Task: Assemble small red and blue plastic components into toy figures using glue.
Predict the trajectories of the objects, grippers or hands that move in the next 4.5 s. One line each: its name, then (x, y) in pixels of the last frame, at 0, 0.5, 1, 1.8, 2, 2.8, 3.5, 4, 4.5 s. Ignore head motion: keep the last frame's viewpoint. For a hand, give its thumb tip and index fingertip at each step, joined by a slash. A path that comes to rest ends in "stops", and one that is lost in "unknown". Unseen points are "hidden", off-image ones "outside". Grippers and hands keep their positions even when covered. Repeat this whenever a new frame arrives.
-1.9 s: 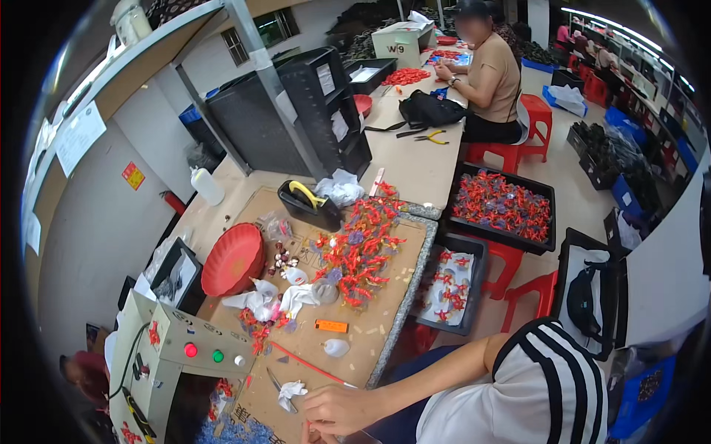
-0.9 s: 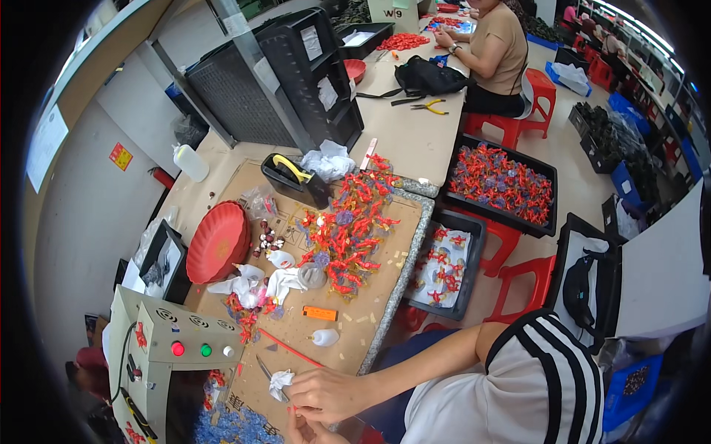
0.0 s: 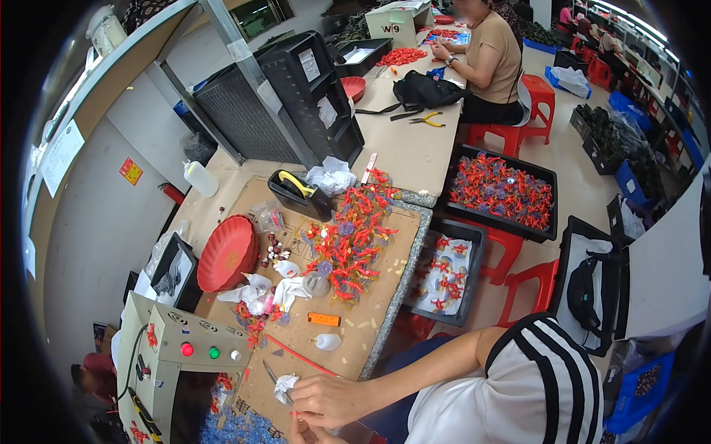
right hand: (304, 417)/(310, 411) (301, 421)/(305, 414) (295, 422)/(300, 415) (297, 418)/(304, 412) (299, 417)/(305, 412) (303, 420)/(297, 415) (306, 418)/(311, 412) (302, 426)/(302, 421) (311, 429)/(315, 422)

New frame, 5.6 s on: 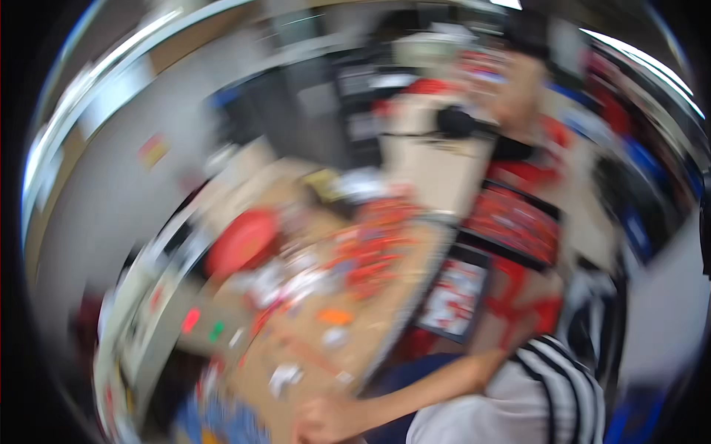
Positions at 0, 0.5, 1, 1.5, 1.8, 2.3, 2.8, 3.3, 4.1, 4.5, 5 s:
red toy figure with gold and blue base: hidden (305, 398) (306, 392) (314, 379) (344, 364) (363, 388) (366, 388) (372, 394) (376, 390) (359, 376) (352, 380)
small white glue bottle with yellow nozzle: (334, 336) (334, 336) (334, 336) (334, 336) (334, 336) (334, 336) (334, 336) (334, 336) (334, 336) (361, 318) (374, 346)
left hand: (321, 412)/(315, 406) (311, 403)/(304, 399) (313, 399)/(305, 394) (317, 380)/(298, 374) (340, 379)/(328, 367) (358, 396)/(355, 395) (360, 392)/(361, 388) (367, 396)/(358, 390) (377, 393)/(359, 384) (359, 379)/(344, 368) (350, 385)/(336, 373)
right hand: (315, 416)/(317, 411) (312, 405)/(315, 401) (311, 400)/(314, 396) (331, 389)/(316, 371) (359, 373)/(344, 357) (375, 389)/(358, 380) (372, 381)/(360, 378) (363, 384)/(364, 386) (360, 380)/(361, 386) (364, 325)/(356, 302) (377, 359)/(363, 331)

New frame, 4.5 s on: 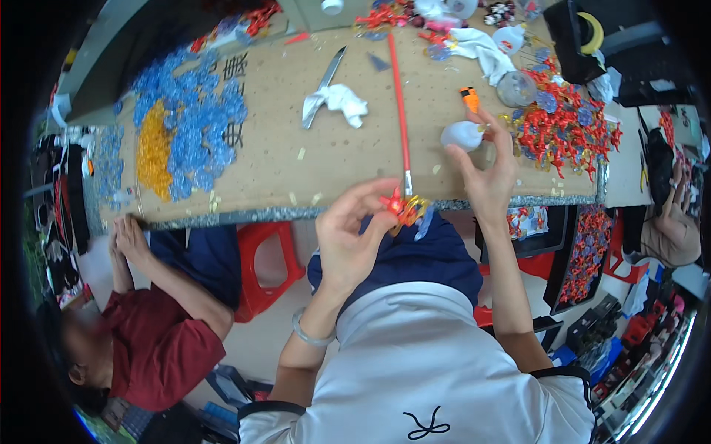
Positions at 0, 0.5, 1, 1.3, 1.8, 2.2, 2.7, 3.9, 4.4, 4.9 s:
red toy figure with gold and blue base: (404, 210) (392, 208) (388, 225) (389, 225) (388, 229) (388, 230) (387, 232) (380, 231) (382, 261) (379, 258)
small white glue bottle with yellow nozzle: (463, 137) (465, 197) (463, 222) (467, 225) (469, 226) (469, 228) (468, 230) (452, 135) stops
left hand: (399, 214)/(393, 180) (381, 212)/(380, 178) (379, 223)/(374, 184) (379, 225)/(378, 188) (377, 230)/(379, 193) (381, 229)/(379, 190) (380, 232)/(376, 192) (368, 228)/(352, 182) (370, 259)/(368, 209) (368, 254)/(366, 213)
right hand: (457, 146)/(479, 116) (444, 212)/(468, 163) (451, 239)/(465, 193) (455, 240)/(465, 195) (458, 239)/(467, 198) (458, 239)/(467, 199) (458, 243)/(468, 203) (458, 179)/(463, 147) (405, 243)/(397, 229) (399, 245)/(395, 231)

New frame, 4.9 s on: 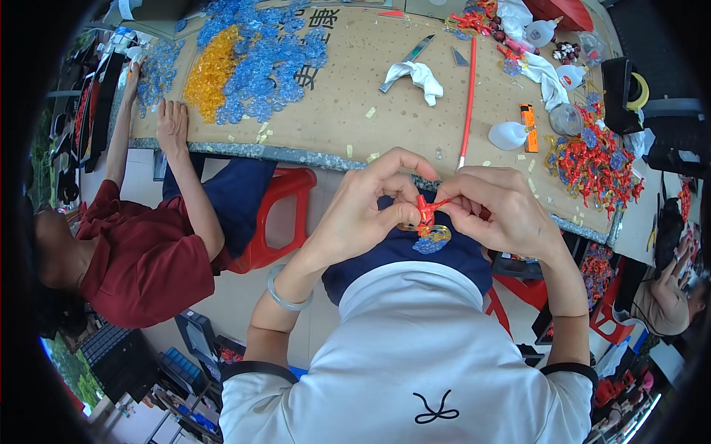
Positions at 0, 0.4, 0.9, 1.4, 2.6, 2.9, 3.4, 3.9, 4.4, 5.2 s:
red toy figure with gold and blue base: (428, 222) (421, 232) (409, 234) (412, 215) (443, 219) (454, 223) (479, 234) (464, 232) (441, 234) (435, 242)
left hand: (417, 217)/(426, 178) (407, 222)/(421, 186) (402, 225)/(413, 183) (401, 207)/(414, 159) (431, 210)/(449, 162) (444, 216)/(461, 172) (474, 228)/(492, 185) (457, 223)/(476, 180) (435, 221)/(452, 176) (431, 229)/(447, 182)
right hand: (451, 213)/(451, 199) (450, 225)/(444, 209) (438, 222)/(428, 207) (437, 205)/(423, 190) (467, 206)/(455, 193) (476, 209)/(467, 198) (501, 222)/(495, 209) (487, 220)/(482, 209) (469, 224)/(459, 212) (462, 236)/(453, 221)

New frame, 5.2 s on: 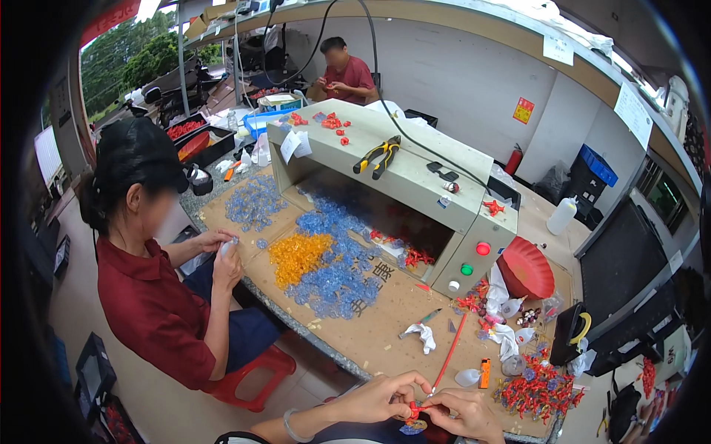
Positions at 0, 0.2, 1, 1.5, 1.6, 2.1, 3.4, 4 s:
red toy figure with gold and blue base: (414, 416) (412, 416) (410, 413) (411, 411) (411, 411) (411, 407) (407, 412) (387, 395)
left hand: (412, 412)/(427, 390) (411, 410)/(427, 389) (408, 408)/(425, 388) (408, 406)/(426, 385) (409, 406)/(426, 385) (410, 403)/(427, 380) (403, 408)/(422, 385) (378, 386)/(390, 362)
right hand: (432, 412)/(429, 405) (429, 411)/(427, 404) (425, 410)/(423, 403) (427, 408)/(425, 401) (427, 406)/(425, 399) (427, 405)/(424, 395) (423, 409)/(421, 400) (408, 392)/(411, 390)

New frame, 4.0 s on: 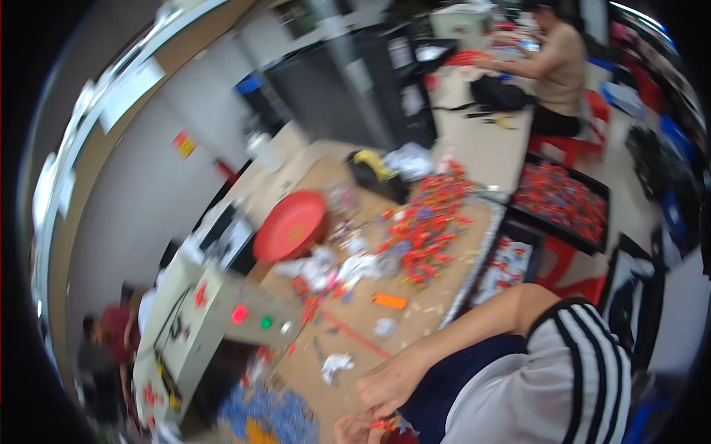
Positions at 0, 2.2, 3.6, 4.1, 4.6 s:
red toy figure with gold and blue base: (387, 425) hidden (406, 431) (432, 437) (450, 434)
left hand: (379, 426)/(354, 415) (393, 427)/(366, 417) (399, 432)/(374, 422) (430, 432)/(402, 422) (447, 434)/(426, 422)
right hand: (381, 414)/(382, 408) (399, 419)/(399, 415) (408, 428)/(409, 423) (432, 429)/(427, 427) (447, 423)/(439, 424)

